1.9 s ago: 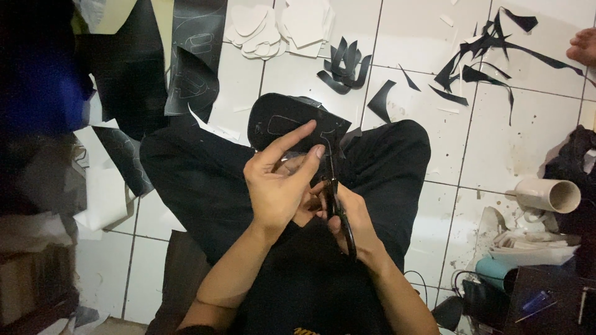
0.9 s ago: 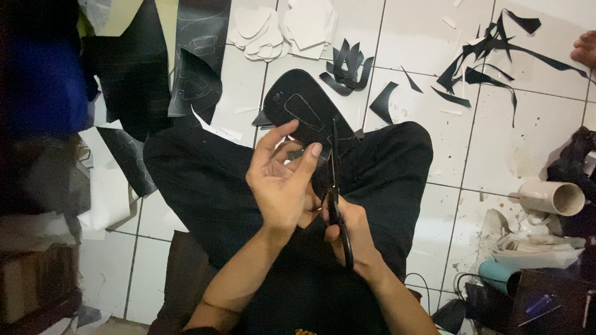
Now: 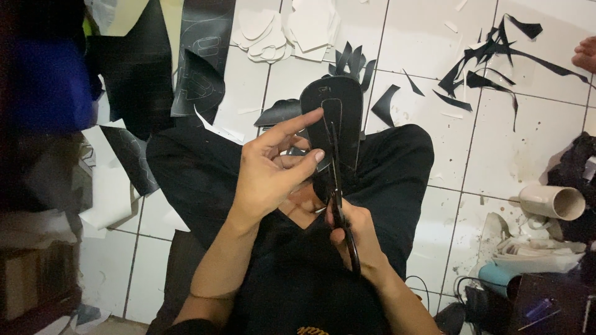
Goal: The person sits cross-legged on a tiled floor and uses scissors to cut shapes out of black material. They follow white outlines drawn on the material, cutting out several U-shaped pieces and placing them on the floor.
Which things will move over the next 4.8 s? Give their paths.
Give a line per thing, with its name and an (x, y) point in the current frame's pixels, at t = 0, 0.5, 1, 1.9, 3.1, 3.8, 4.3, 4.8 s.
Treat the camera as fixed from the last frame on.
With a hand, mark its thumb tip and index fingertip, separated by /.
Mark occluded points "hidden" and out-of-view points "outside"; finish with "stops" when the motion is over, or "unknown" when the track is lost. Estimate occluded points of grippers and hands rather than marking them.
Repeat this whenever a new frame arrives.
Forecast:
small black U-shaped piece: (333, 116) (341, 137) (335, 138) (343, 167) (349, 170) (363, 157) (362, 149) (363, 156)
left hand: (320, 157)/(311, 120) (323, 162)/(320, 115) (315, 154)/(313, 113) (324, 158)/(319, 150) (323, 160)/(321, 160) (324, 155)/(322, 159) (327, 163)/(328, 161) (324, 162)/(327, 162)
right hand: (338, 230)/(329, 224) (335, 235)/(323, 224) (333, 239)/(331, 235) (336, 238)/(323, 228) (350, 240)/(331, 229) (355, 240)/(332, 230) (354, 245)/(330, 234) (359, 239)/(332, 230)

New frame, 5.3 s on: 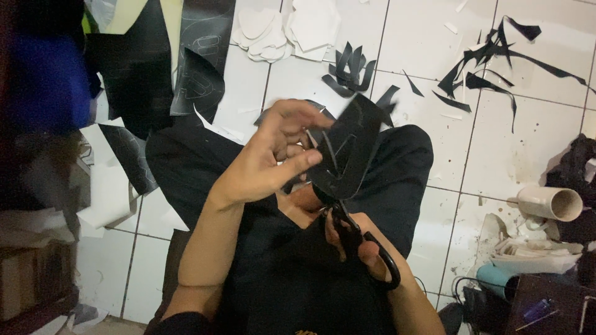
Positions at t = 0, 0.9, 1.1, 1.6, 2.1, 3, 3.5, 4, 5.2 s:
black-handled scissors: (339, 207) (342, 203) (340, 202) (337, 201) (341, 203) (348, 189) (343, 191) (361, 186) (386, 180)
small black U-shaped piece: (349, 147) (339, 139) (338, 138) (342, 137) (351, 154) (346, 170) (317, 177) (303, 142) (354, 79)
left hand: (318, 155)/(316, 118) (325, 159)/(320, 123) (324, 160)/(316, 124) (326, 160)/(315, 123) (333, 176)/(326, 141) (325, 185)/(329, 149) (299, 175)/(315, 147) (293, 132)/(293, 123) (288, 115)/(279, 91)
right hand: (381, 254)/(340, 249) (339, 224)/(335, 236) (357, 250)/(332, 242) (335, 242)/(331, 242) (346, 232)/(327, 226) (334, 220)/(328, 225) (348, 227)/(333, 230) (356, 190)/(352, 216) (382, 180)/(364, 201)

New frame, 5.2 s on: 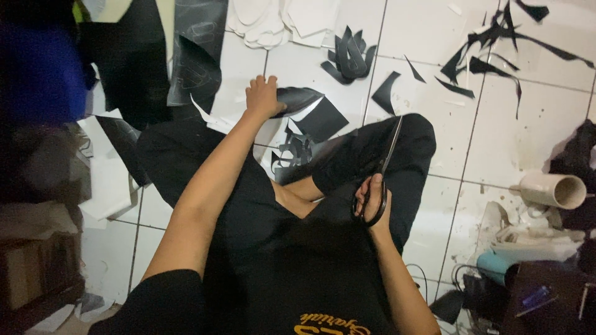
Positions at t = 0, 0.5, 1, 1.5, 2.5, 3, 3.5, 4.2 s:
black-handled scissors: (383, 172) (378, 170) (375, 167) (375, 169) (340, 215) (329, 222) stops
large black half-oval piece with white outlines: (197, 71) (196, 71) (207, 78) (207, 70) (185, 172) (199, 187) (183, 194) (195, 206)
left hand: (284, 105)/(274, 81) (210, 56)/(181, 45) (195, 75)/(183, 71) (195, 62)/(192, 65) (274, 160)/(252, 127) (284, 178)/(261, 144) (291, 171)/(269, 151) (304, 185)/(279, 156)
right hand: (379, 172)/(361, 193) (375, 170)/(359, 191) (371, 166)/(355, 187) (369, 168)/(355, 189) (332, 246)/(319, 222) (324, 253)/(313, 230) (328, 257)/(329, 252) (326, 254)/(323, 248)

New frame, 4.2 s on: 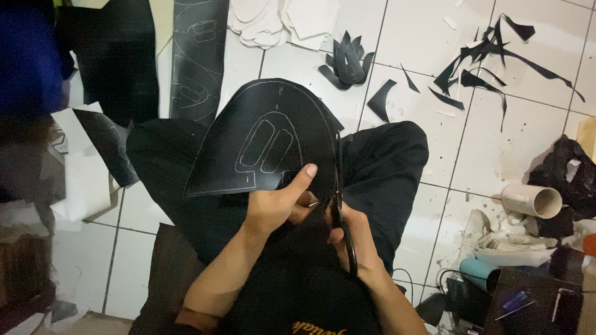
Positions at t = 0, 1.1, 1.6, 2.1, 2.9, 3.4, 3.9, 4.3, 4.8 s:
black-handled scissors: (339, 203) (345, 197) (355, 194) (377, 156) (333, 190) (334, 193) (342, 190) (348, 185) (352, 180)
large black half-oval piece with white outlines: (269, 144) (285, 150) (274, 153) (288, 147) (281, 135) (280, 131) (292, 143) (300, 153) (302, 160)
left hand: (312, 167)/(287, 138) (302, 178)/(299, 146) (261, 181)/(267, 155) (308, 207)/(309, 194) (312, 174)/(286, 145) (305, 169)/(295, 143) (323, 187)/(319, 157) (312, 191)/(312, 164) (307, 202)/(309, 174)
right hand: (336, 234)/(327, 231) (344, 229)/(330, 221) (351, 202)/(340, 219) (329, 177)/(335, 172) (330, 218)/(317, 214) (332, 222)/(328, 226) (338, 224)/(336, 224) (341, 211)/(335, 214) (347, 213)/(339, 213)

